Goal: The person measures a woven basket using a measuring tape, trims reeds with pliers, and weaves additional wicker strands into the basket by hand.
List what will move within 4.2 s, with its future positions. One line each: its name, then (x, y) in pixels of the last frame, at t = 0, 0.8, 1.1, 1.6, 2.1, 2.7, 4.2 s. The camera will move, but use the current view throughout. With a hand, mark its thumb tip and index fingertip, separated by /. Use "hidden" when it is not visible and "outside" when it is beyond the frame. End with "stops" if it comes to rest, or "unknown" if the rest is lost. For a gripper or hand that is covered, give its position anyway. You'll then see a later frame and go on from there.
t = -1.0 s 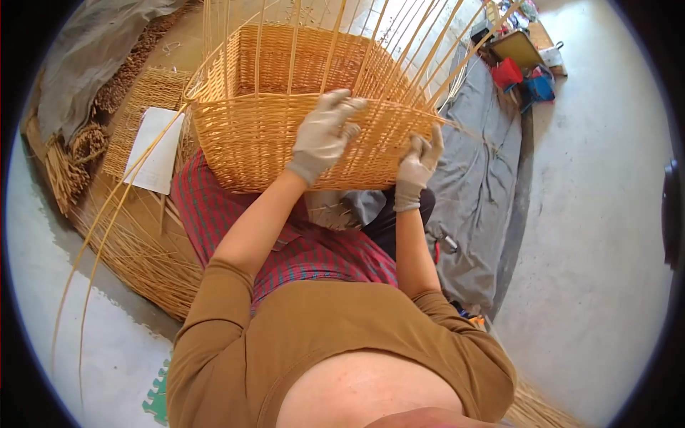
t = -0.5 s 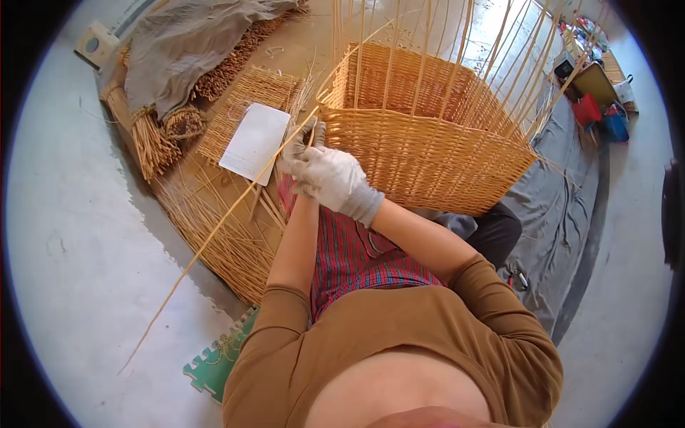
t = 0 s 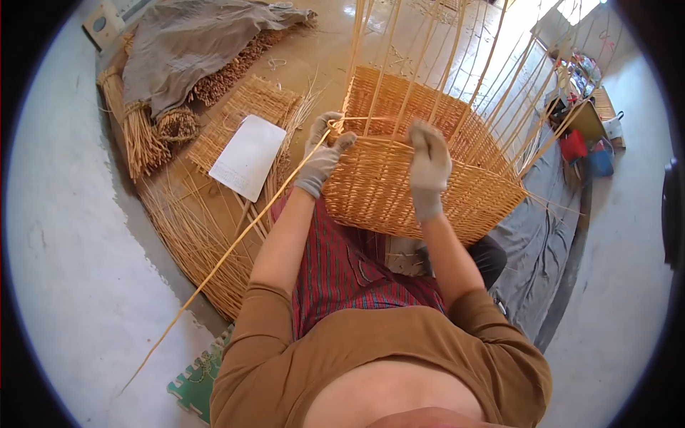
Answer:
woven wicker basket: (417, 160) (419, 168) (420, 167) (413, 168) (427, 188) stops
long thin wicker strand: (380, 119) (407, 101) (409, 103) (409, 103) hidden hidden hidden
left hand: (354, 136)/(343, 119) (393, 169)/(406, 139) (441, 176)/(462, 154) (401, 175)/(403, 165) (391, 272)/(395, 268) (363, 254)/(362, 248) (383, 273)/(385, 271)
right hand: (414, 135)/(418, 119) (442, 98)/(452, 70) (485, 153)/(495, 138) (444, 206)/(440, 195) (391, 303)/(391, 294) (461, 405)/(461, 407) (421, 410)/(428, 411)

